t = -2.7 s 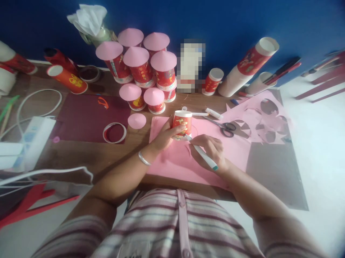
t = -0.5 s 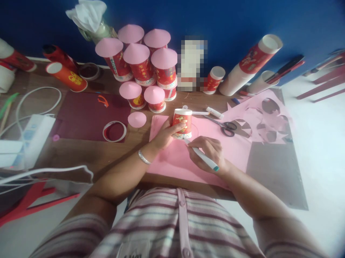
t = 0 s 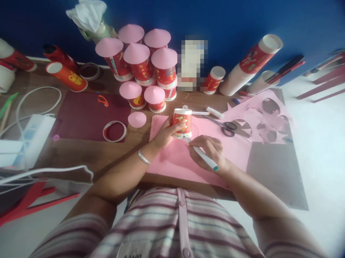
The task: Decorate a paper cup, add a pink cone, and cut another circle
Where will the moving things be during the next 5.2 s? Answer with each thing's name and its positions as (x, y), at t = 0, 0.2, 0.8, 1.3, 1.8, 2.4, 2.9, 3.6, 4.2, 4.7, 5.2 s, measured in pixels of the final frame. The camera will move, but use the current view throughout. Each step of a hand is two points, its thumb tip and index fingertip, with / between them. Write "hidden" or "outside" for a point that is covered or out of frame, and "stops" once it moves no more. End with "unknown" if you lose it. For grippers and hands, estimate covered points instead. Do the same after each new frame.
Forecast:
white marker with teal end: (204, 156) (205, 156) (204, 158) (203, 157) (202, 157) (203, 163) (203, 145) (201, 141) (201, 141) (206, 157) (205, 156)
left hand: (185, 122)/(185, 120) (185, 123)/(186, 119) (185, 123)/(185, 119) (185, 123)/(186, 118) (185, 124)/(186, 119) (184, 122)/(185, 117) (178, 117)/(182, 117) (182, 120)/(186, 117) (184, 120)/(188, 116) (180, 119)/(183, 117) (183, 121)/(184, 117)
right hand: (192, 145)/(190, 147) (192, 144)/(192, 147) (191, 146)/(190, 150) (192, 145)/(190, 150) (190, 145)/(189, 148) (189, 153)/(187, 155) (194, 139)/(191, 136) (194, 135)/(191, 132) (195, 135)/(190, 132) (190, 150)/(190, 137) (193, 144)/(192, 146)

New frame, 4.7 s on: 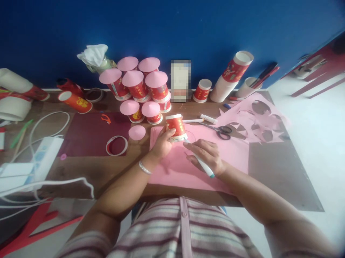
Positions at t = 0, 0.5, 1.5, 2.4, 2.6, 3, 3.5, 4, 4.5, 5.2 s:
right hand: (186, 157)/(184, 144) (189, 150)/(187, 152) stops

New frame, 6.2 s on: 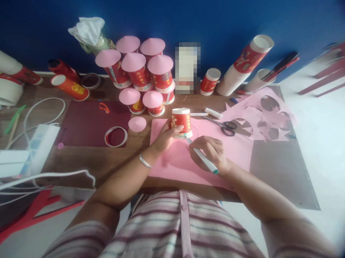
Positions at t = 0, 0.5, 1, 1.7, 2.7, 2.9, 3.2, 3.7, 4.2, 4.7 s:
white marker with teal end: (204, 158) (205, 157) (204, 158) (208, 153) (206, 157) (208, 157) (210, 158) (208, 155) (204, 144) (200, 147)
left hand: (183, 125)/(185, 121) (183, 125)/(185, 120) (183, 125)/(184, 120) (185, 127)/(186, 122) (184, 125)/(185, 122) (183, 126)/(185, 121) (183, 125)/(185, 120) (179, 122)/(182, 119) (176, 122)/(179, 121) (183, 124)/(185, 119)
right hand: (193, 146)/(191, 150) (193, 144)/(191, 148) (193, 147)/(190, 150) (193, 144)/(194, 148) (195, 145)/(193, 150) (197, 145)/(195, 149) (198, 145)/(196, 151) (195, 144)/(193, 145) (194, 136)/(193, 135) (194, 138)/(190, 138)

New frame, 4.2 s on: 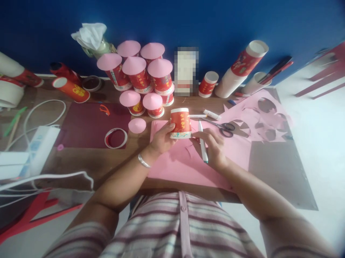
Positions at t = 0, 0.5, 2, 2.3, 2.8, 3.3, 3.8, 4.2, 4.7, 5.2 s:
white marker with teal end: (203, 145) (199, 148) (201, 158) (200, 158) (201, 157) (200, 158) (200, 158) (201, 158) (199, 158) (202, 157)
left hand: (176, 123)/(179, 123) (182, 125)/(185, 120) (183, 126)/(184, 122) stops
right hand: (193, 138)/(192, 137) (193, 140)/(189, 139) (191, 149)/(189, 149) (191, 148)/(189, 149) (191, 148)/(188, 148) (191, 149)/(188, 150) (190, 149)/(188, 150) (191, 149)/(188, 150) (191, 149)/(188, 150) (192, 147)/(188, 147)

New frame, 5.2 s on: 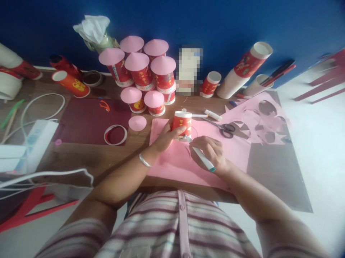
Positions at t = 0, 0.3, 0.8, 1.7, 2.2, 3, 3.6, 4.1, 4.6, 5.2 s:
white marker with teal end: (202, 156) (202, 156) (201, 158) (200, 159) (203, 156) (205, 159) (205, 147) (201, 145) (202, 142) (197, 144)
left hand: (186, 126)/(184, 123) (184, 125)/(184, 123) (184, 125)/(185, 122) (185, 126)/(185, 119) (185, 126)/(185, 120) (184, 125)/(185, 120) (180, 122)/(183, 118) (179, 122)/(187, 119) (178, 120)/(179, 122) (177, 120)/(181, 119)
right hand: (193, 146)/(189, 146) (193, 146)/(190, 147) (192, 147)/(189, 149) (191, 149)/(189, 150) (193, 148)/(190, 150) (195, 148)/(191, 151) (197, 141)/(193, 138) (195, 139)/(190, 137) (196, 138)/(191, 137) (195, 139)/(187, 137)

